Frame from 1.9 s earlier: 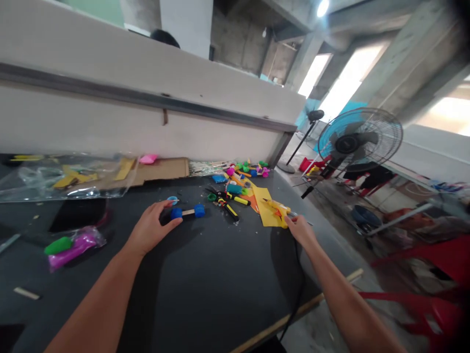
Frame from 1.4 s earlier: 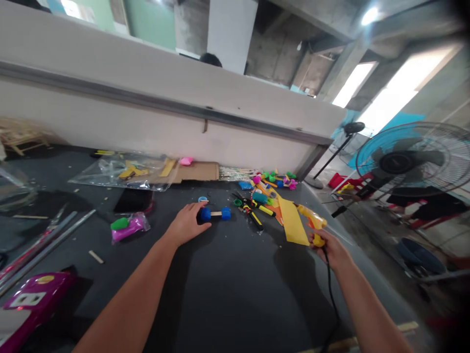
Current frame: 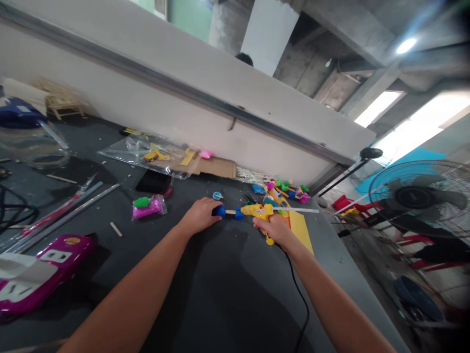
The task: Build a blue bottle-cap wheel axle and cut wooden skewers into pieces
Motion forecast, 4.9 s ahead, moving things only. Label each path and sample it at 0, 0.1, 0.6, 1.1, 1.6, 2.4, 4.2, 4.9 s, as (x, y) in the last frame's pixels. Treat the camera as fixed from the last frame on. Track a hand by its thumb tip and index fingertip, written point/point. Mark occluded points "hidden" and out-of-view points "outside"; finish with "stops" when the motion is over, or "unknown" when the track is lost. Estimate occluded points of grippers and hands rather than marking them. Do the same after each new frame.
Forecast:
yellow hot glue gun: (262, 212) (261, 212) (259, 212) (259, 212) (261, 215) (269, 216) (335, 234) (312, 239)
right hand: (255, 219)/(257, 228) (253, 220)/(256, 229) (251, 220)/(254, 227) (252, 220)/(256, 228) (253, 223)/(257, 230) (259, 220)/(261, 223) (337, 235)/(332, 235) (311, 230)/(315, 232)

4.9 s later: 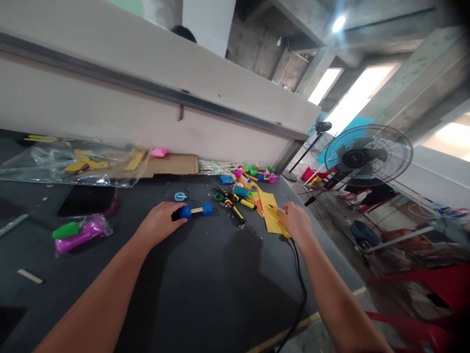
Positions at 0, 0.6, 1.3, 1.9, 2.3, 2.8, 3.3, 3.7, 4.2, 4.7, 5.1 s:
right hand: (278, 209)/(282, 210) (206, 217)/(205, 203) (206, 216)/(203, 207) (206, 216)/(203, 206) (207, 215)/(204, 205) (206, 204)/(206, 193) (184, 197)/(183, 195) (239, 187)/(237, 188) (235, 205)/(234, 199) (225, 199)/(222, 199) (205, 202)/(203, 204)

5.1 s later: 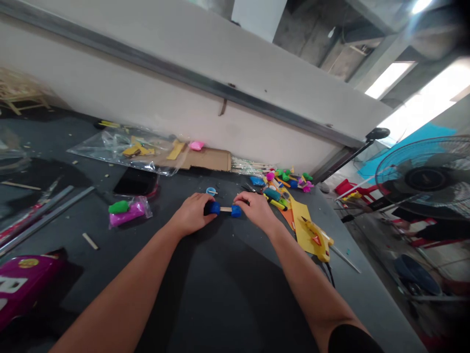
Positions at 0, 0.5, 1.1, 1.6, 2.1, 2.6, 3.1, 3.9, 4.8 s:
right hand: (237, 201)/(234, 203) (234, 204)/(232, 208) (234, 207)/(233, 210) (238, 204)/(236, 207) (302, 178)/(291, 174) (258, 190)/(254, 177) (251, 191)/(252, 199) (224, 217)/(226, 204) (269, 175)/(266, 175)

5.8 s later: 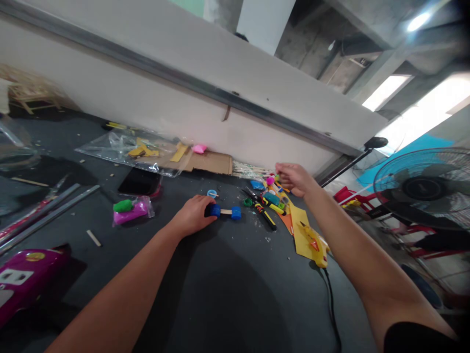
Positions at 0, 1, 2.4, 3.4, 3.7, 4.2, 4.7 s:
left hand: (215, 217)/(216, 206) (215, 217)/(216, 206) (231, 183)/(234, 169) (252, 159)/(250, 157) (268, 162)/(267, 159) (215, 162)/(216, 168) (212, 157)/(207, 163)
right hand: (275, 165)/(280, 173) (249, 217)/(244, 218) (254, 176)/(249, 178) (287, 188)/(285, 187) (258, 173)/(255, 166) (289, 159)/(285, 168) (261, 182)/(258, 180)

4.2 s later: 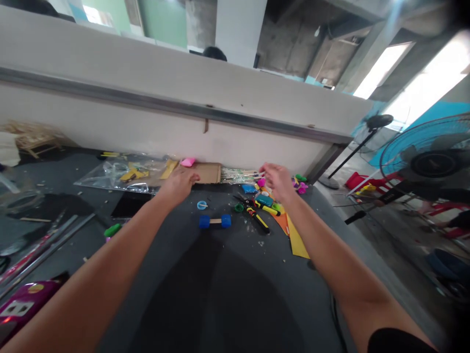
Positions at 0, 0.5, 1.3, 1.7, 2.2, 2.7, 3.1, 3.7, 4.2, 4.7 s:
left hand: (194, 177)/(197, 181) (191, 172)/(189, 178) (206, 226)/(202, 206) (205, 226)/(206, 215) (205, 226)/(207, 215) (205, 226)/(206, 216) (205, 226)/(206, 216) (206, 226)/(206, 217) (205, 227)/(206, 216) (205, 228)/(206, 213)
right hand: (264, 162)/(263, 172) (246, 187)/(244, 185) (226, 227)/(224, 211) (222, 229)/(221, 217) (222, 229)/(221, 217) (222, 229)/(221, 217) (222, 228)/(221, 217) (222, 228)/(221, 217) (222, 228)/(221, 216) (224, 228)/(221, 210)

